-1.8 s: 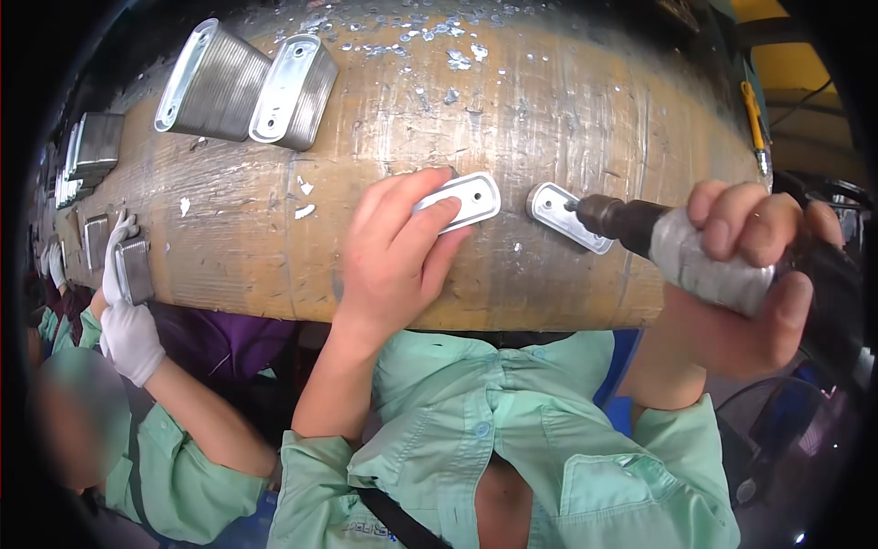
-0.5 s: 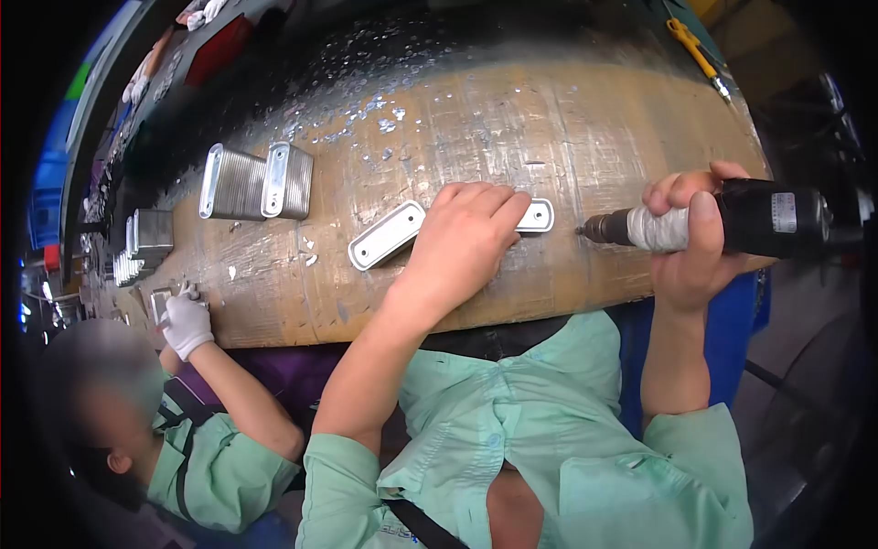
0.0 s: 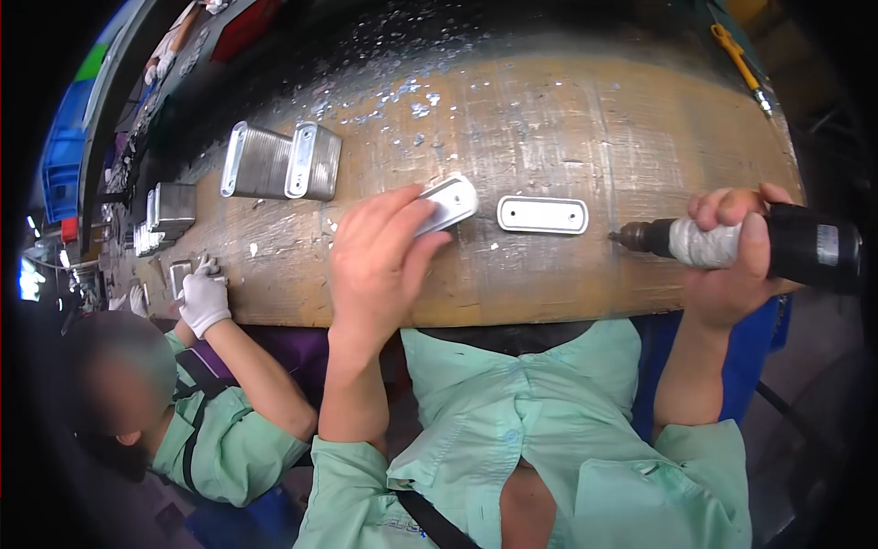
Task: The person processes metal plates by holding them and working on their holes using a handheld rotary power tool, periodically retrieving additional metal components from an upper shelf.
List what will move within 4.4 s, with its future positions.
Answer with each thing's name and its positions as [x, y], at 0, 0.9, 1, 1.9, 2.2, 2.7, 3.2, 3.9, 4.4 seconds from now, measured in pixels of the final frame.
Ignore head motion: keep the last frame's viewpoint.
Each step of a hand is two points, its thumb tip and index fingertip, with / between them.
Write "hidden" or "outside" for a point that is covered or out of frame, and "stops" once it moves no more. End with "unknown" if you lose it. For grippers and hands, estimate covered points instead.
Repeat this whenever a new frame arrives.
black rotary power tool with taped grip: [748, 244] [663, 193] [655, 187] [514, 170] [538, 164] [734, 264] [731, 250] [670, 211] [646, 201]
oblong two-hole metal plate: [436, 209] [419, 219] [419, 219] [419, 219] [419, 219] [419, 219] hidden hidden hidden
oblong two-hole metal plate: [542, 214] [542, 214] [542, 214] [542, 214] [542, 214] [542, 223] [424, 216] [409, 220] [409, 220]
left hand: [442, 236]/[433, 205] [430, 234]/[418, 218] [431, 234]/[418, 217] [426, 235]/[415, 218] [428, 238]/[416, 220] [536, 241]/[555, 217] [433, 240]/[424, 213] [437, 232]/[424, 213] [437, 232]/[424, 213]
right hand: [753, 221]/[762, 178] [654, 161]/[676, 95] [643, 163]/[665, 95] [505, 155]/[498, 75] [511, 161]/[508, 79] [726, 243]/[750, 183] [737, 231]/[753, 174] [667, 184]/[691, 104] [637, 179]/[664, 100]

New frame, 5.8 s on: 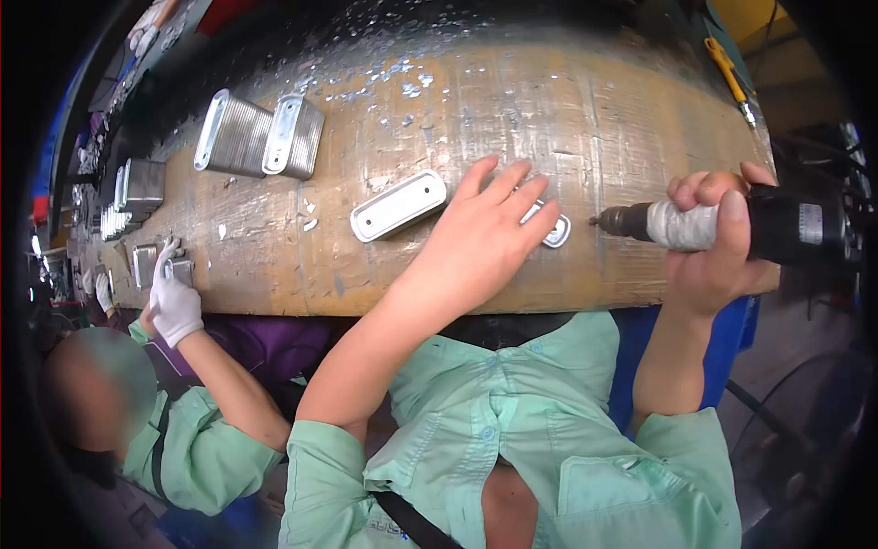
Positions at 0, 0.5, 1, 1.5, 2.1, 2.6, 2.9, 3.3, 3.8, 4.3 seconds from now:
black rotary power tool with taped grip: [727, 226] [730, 238] [701, 215] [663, 178] [570, 150] [576, 152] [715, 213] [739, 255] [732, 233] [734, 211]
oblong two-hole metal plate: [532, 218] [432, 187] [399, 202] [399, 202] [399, 202] [399, 202] [399, 202] [399, 202] hidden hidden
oblong two-hole metal plate: hidden [528, 213] [528, 213] [528, 213] [528, 213] [528, 213] [528, 213] [528, 224] [390, 206] [395, 208]
left hand: [520, 228]/[543, 205] [423, 214]/[434, 183] [405, 224]/[404, 200] [407, 222]/[404, 199] [401, 226]/[398, 200] [398, 228]/[393, 202] [461, 254]/[478, 229] [505, 244]/[528, 220] [383, 234]/[384, 206] [380, 243]/[374, 205]
right hand: [727, 200]/[742, 157] [733, 223]/[756, 175] [709, 199]/[733, 130] [635, 159]/[661, 104] [554, 137]/[561, 50] [490, 153]/[522, 77] [718, 175]/[742, 114] [747, 235]/[767, 184] [745, 213]/[755, 160] [751, 198]/[753, 147]

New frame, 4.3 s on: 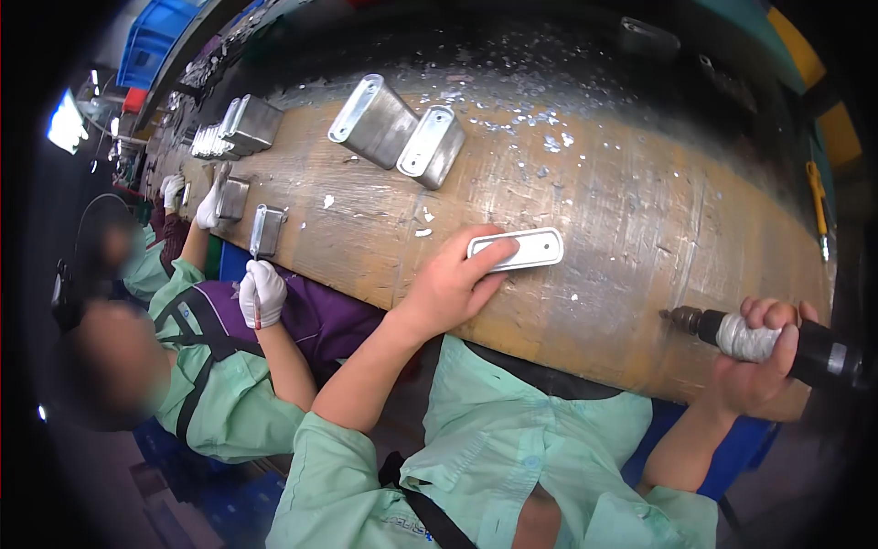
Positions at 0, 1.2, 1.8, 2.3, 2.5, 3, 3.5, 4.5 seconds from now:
black rotary power tool with taped grip: [775, 343] [774, 361] [765, 362] [779, 366] [788, 360] [798, 339] [802, 342] [763, 378]
oblong two-hole metal plate: [516, 250] [400, 125] [406, 119] stops
short stack of metal plates: [514, 255] [415, 135] stops
short stack of metal plates: [649, 38] [649, 38] [649, 38] [649, 38] [649, 38] [659, 43] [648, 45] [581, 292]
left hand: [497, 278]/[510, 247] [420, 171]/[395, 135] [427, 163]/[399, 125] [470, 196]/[427, 153] [581, 168]/[586, 104] [642, 53]/[657, 22] [641, 66]/[635, 40] [562, 301]/[581, 273]
right hand: [789, 338]/[805, 298] [785, 356]/[805, 318] [781, 361]/[799, 322] [781, 357]/[806, 322] [785, 351]/[806, 317] [787, 334]/[799, 305] [788, 349]/[802, 312] [761, 369]/[795, 321]

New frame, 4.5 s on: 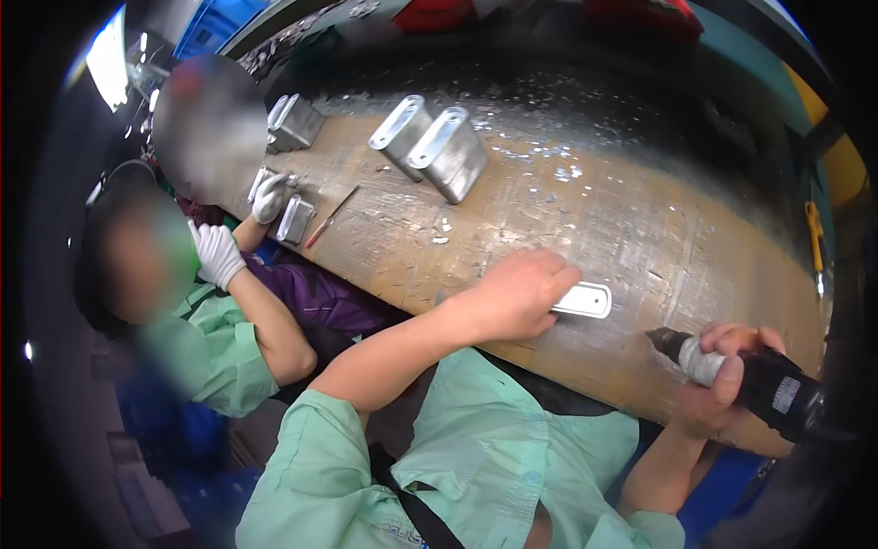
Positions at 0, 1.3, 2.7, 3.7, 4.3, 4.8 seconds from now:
black rotary power tool with taped grip: [738, 377] [737, 365] [663, 414] [670, 431] [677, 421] [667, 425]
short stack of metal plates: [571, 301] [602, 318] [600, 309] stops
oblong two-hole metal plate: [573, 296] [607, 309] stops
left hand: [553, 308]/[572, 283] [588, 331]/[600, 301] [604, 428]/[631, 393] [606, 434]/[642, 395] [609, 429]/[660, 385] [600, 441]/[639, 399]
right hand: [734, 365]/[770, 324] [740, 352]/[759, 309] [643, 372]/[649, 365] [635, 499]/[698, 393] [643, 436]/[704, 361] [640, 429]/[691, 368]

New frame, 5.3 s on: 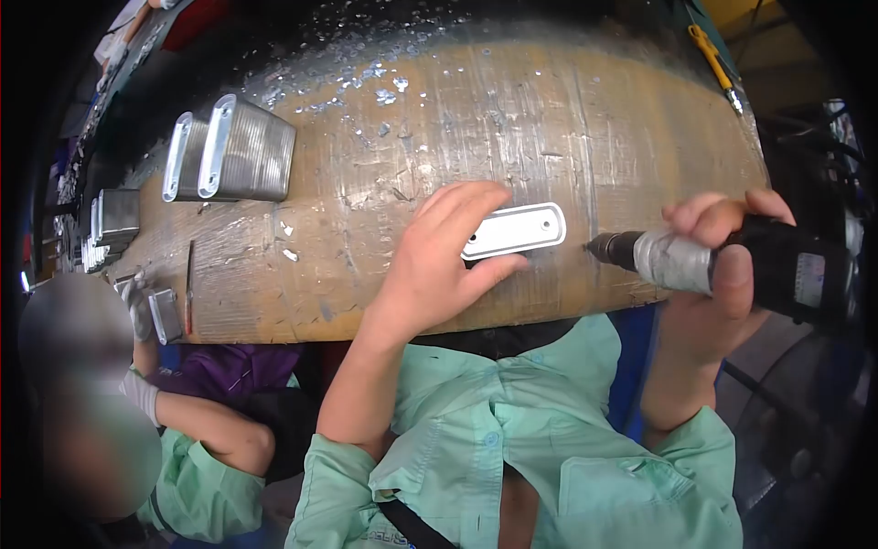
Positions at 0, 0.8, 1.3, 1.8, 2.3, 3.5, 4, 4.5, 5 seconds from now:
black rotary power tool with taped grip: [727, 268] [712, 229] [693, 216] [600, 250] [534, 244] [765, 221] [769, 212] [756, 198] [682, 187]
short stack of metal plates: [512, 235] [509, 236] [511, 234] [507, 232] [508, 232] [557, 213] stops
oblong two-hole metal plate: [513, 231] [510, 231] [510, 231] [505, 231] [506, 233] [442, 196] [427, 214] stops
left hand: [516, 263]/[505, 192] [510, 254]/[503, 204] [512, 255]/[502, 204] [504, 260]/[489, 208] [503, 264]/[487, 217] [449, 226]/[427, 180] [424, 235]/[410, 197] [422, 237]/[407, 198] [418, 238]/[402, 202]
right hand: [730, 255]/[756, 181] [802, 230]/[774, 126] [777, 185]/[738, 94] [779, 181]/outside [547, 161]/[490, 74] [766, 186]/[770, 156] [821, 193]/[796, 117] [803, 172]/[778, 102] [788, 140]/[727, 34]

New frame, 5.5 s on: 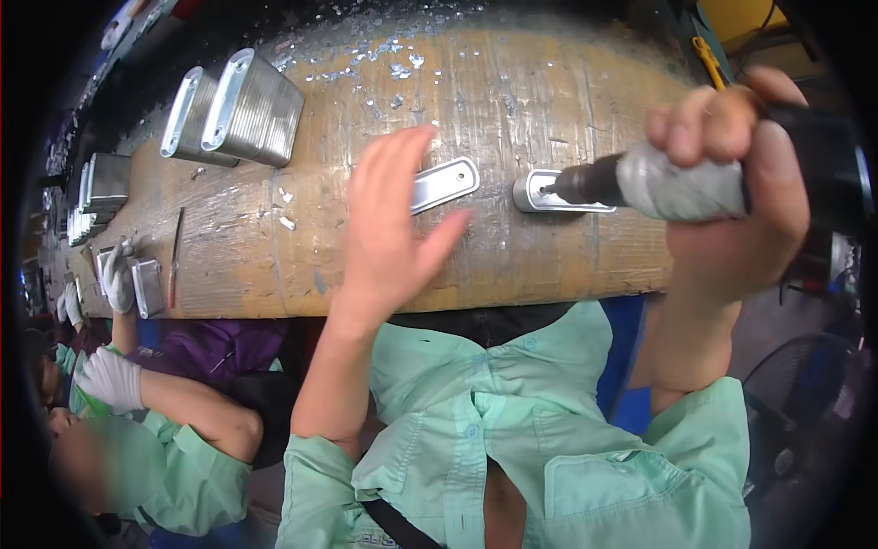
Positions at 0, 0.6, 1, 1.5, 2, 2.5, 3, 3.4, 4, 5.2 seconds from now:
black rotary power tool with taped grip: [720, 181] [769, 240] [757, 232] [770, 207] [749, 186] [724, 169] [687, 156] [758, 259] [750, 259] [755, 186]
oblong two-hole metal plate: [572, 189] [569, 184] [436, 190] [436, 186] [436, 186] [436, 186] [436, 186] [436, 186] hidden hidden
oblong two-hole metal plate: hidden hidden [570, 192] [570, 192] [570, 192] [570, 192] [570, 192] [570, 192] [463, 176] [441, 182]
left hand: [461, 210]/[438, 134] [571, 211]/[567, 119] [439, 205]/[420, 140] [439, 202]/[426, 140] [440, 201]/[428, 140] [439, 203]/[427, 143] [441, 206]/[427, 145] [525, 226]/[530, 149] [469, 199]/[449, 125] [438, 203]/[425, 146]
right hand: [790, 166]/[759, 77] [766, 213]/[776, 187] [775, 209]/[775, 178] [821, 208]/[802, 126] [792, 187]/[781, 125] [808, 177]/[776, 73] [746, 158]/[722, 58] [802, 274]/[807, 187] [759, 251]/[767, 198] [784, 167]/[778, 113]

